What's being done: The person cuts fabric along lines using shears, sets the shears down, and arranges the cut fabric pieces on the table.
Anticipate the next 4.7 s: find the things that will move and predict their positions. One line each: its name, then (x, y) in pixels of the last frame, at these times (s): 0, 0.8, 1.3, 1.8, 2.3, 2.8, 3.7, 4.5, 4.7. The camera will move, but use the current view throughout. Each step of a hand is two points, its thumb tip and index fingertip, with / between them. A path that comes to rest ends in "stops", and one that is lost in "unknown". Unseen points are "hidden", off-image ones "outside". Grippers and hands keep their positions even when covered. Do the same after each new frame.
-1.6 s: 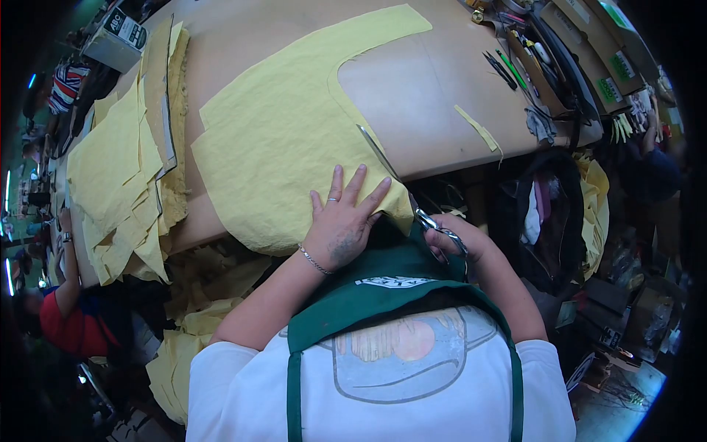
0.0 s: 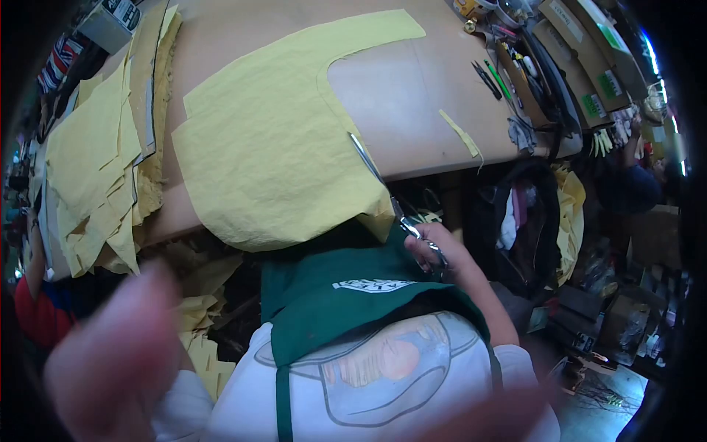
large metal shears: (392, 201) (399, 216) (390, 201) (390, 198) (386, 189) (386, 192) (380, 182) stops
left hand: outside/(411, 416) outside (345, 220)/(346, 172) (341, 205)/(370, 173) (349, 221)/(377, 190) (347, 223)/(378, 192) (346, 232)/(379, 200) unknown
right hand: (403, 239)/(415, 250) (396, 242)/(406, 250) (399, 241)/(410, 250) (405, 238)/(412, 249) (406, 226)/(402, 240) (400, 227)/(401, 241) (395, 215)/(396, 230) (396, 218)/(402, 232) (395, 219)/(403, 234)

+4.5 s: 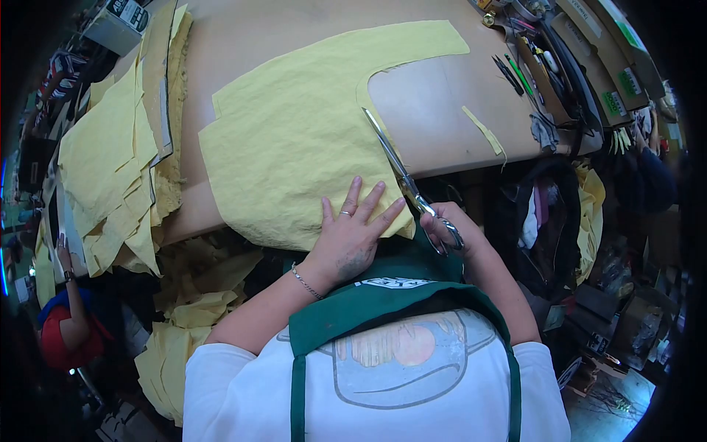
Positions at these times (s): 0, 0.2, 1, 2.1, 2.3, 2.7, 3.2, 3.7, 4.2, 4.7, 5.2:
large metal shears: (405, 182) (406, 182) (403, 176) (404, 179) (404, 179) (409, 174) (410, 172) (414, 190) (412, 188) (409, 186) (414, 194)
L-shaped yellow fabric piece: (304, 141) (304, 141) (308, 146) (309, 148) (311, 147) (315, 142) (309, 129) (316, 144) (316, 148) (315, 153) (326, 159)
right hand: (420, 218)/(425, 232) (420, 220)/(427, 234) (418, 205)/(419, 224) (405, 211)/(414, 230) (405, 212)/(412, 230) (418, 201)/(425, 225) (416, 201)/(433, 220) (433, 221)/(437, 238) (435, 219)/(436, 235) (429, 218)/(430, 233) (423, 228)/(422, 241)

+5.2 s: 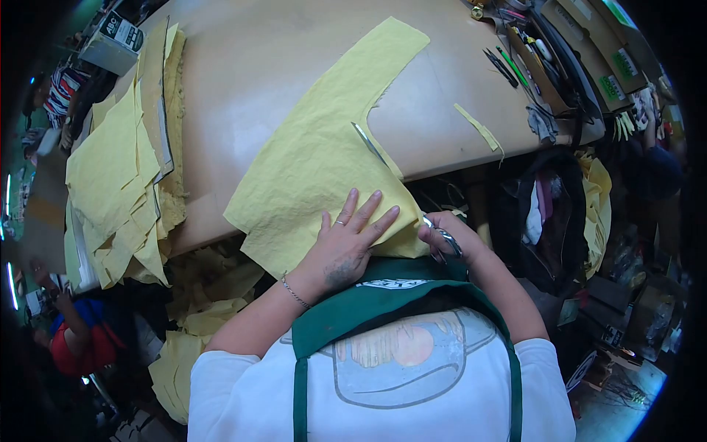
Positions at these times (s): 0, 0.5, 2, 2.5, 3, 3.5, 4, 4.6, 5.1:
large metal shears: (407, 197) (408, 198) (390, 166) (387, 159) (377, 139) (387, 156) (402, 178) (407, 184) (396, 165)
L-shaped yellow fabric piece: (317, 168) (322, 170) (342, 175) (347, 180) (341, 160) (343, 160) (345, 161) (350, 161) (354, 165)
left hand: (362, 244)/(396, 212) (372, 247)/(402, 210) (384, 250)/(401, 204) (386, 247)/(398, 203) (354, 204)/(363, 162) unknown
right hand: (416, 230)/(419, 243) (414, 234)/(425, 246) (423, 232)/(421, 243) (417, 235)/(422, 244) (415, 210)/(420, 223) (430, 226)/(428, 237) (426, 222)/(421, 234) (424, 227)/(426, 237) (427, 233)/(431, 243)

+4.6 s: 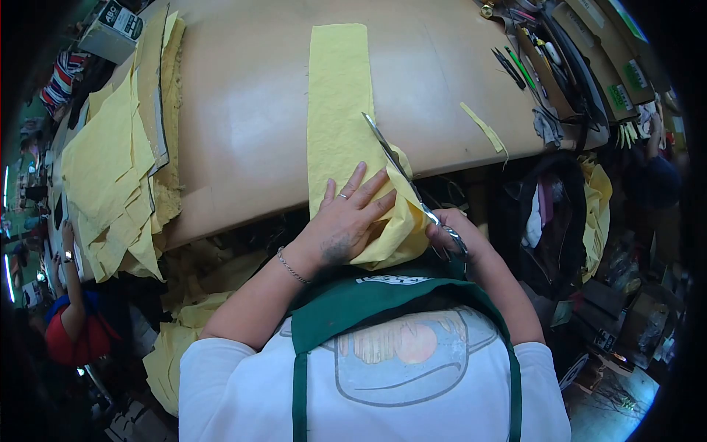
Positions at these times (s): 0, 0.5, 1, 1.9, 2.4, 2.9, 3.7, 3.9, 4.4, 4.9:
large metal shears: (410, 183) (400, 163) (391, 146) (406, 173) (407, 175) (416, 182) stops
L-shaped yellow fabric piece: (351, 158) (356, 162) (361, 164) (364, 178) (366, 180) (368, 184) (374, 189) stops
left hand: (380, 228)/(392, 195) (389, 227)/(401, 195) (400, 225)/(415, 190) (401, 244)/(420, 215) (401, 247)/(421, 218) (405, 252)/(423, 224) (402, 264)/(425, 236) stops
right hand: (426, 230)/(426, 238) (429, 235)/(431, 244) (420, 242)/(428, 246) (412, 237)/(421, 240) (413, 239)/(423, 244) (440, 225)/(437, 244) (416, 230)/(414, 225) (416, 231)/(414, 226) (421, 223)/(418, 230) (419, 232)/(420, 229)

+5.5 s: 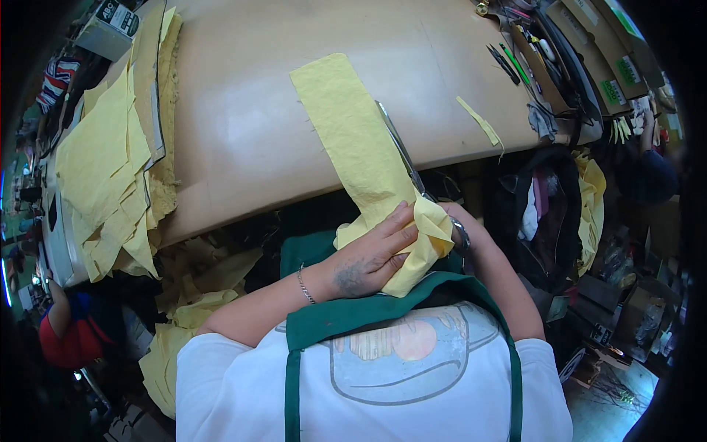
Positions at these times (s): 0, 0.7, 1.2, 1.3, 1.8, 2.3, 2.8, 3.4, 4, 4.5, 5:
large metal shears: (415, 177) (412, 171) (414, 172) (414, 168) (409, 165) (462, 156) (410, 104) (499, 181) (482, 189) (525, 256) (463, 211)
L-shaped yellow fabric piece: (377, 182) (375, 186) (378, 187) (379, 188) (381, 191) (376, 187) (295, 163) (298, 162) (304, 171) (310, 143) (316, 151)
long yellow fabric trimming: hidden hidden hidden hidden hidden (436, 165) (407, 149) (461, 153) hidden hidden hidden
left hand: (403, 260)/(422, 233) (395, 262)/(425, 232) (396, 264)/(426, 237) (397, 266)/(428, 240) (406, 271)/(431, 247) (388, 266)/(404, 245) (258, 220)/(276, 208) (261, 213)/(273, 207) (329, 158)/(293, 155) (411, 128)/(417, 109) (411, 143)/(421, 124)
right hand: (420, 211)/(416, 222) (414, 200)/(412, 215) (422, 195)/(413, 220) (428, 191)/(412, 219) (413, 187)/(408, 212) (472, 169)/(455, 201) (426, 146)/(449, 148) (501, 230)/(498, 220) (486, 227)/(478, 232) (509, 294)/(519, 287) (465, 251)/(460, 259)

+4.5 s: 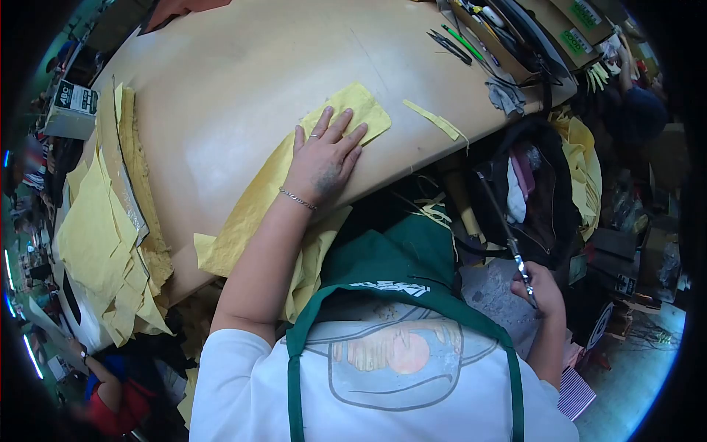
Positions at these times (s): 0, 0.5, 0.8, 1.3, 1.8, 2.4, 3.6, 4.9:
large metal shears: (514, 245) (431, 220) (427, 204) (428, 208) (428, 208) (429, 209) (417, 184) (344, 108)
L-shaped yellow fabric piece: (265, 193) (271, 201) (271, 202) (270, 204) (270, 206) (270, 208) (271, 211) (278, 216)
short yellow fabric trimming: hidden hidden hidden hidden hidden hidden (411, 139) (372, 121)
left hand: (359, 151)/(361, 128) (361, 167)/(368, 144) unknown
right hand: (502, 288)/(514, 277) (438, 263)/(440, 266) (433, 243)/(434, 253) (433, 248)/(436, 256) (432, 249)/(439, 255) (430, 247)/(440, 257) (412, 217)/(429, 236) (367, 138)/(382, 121)

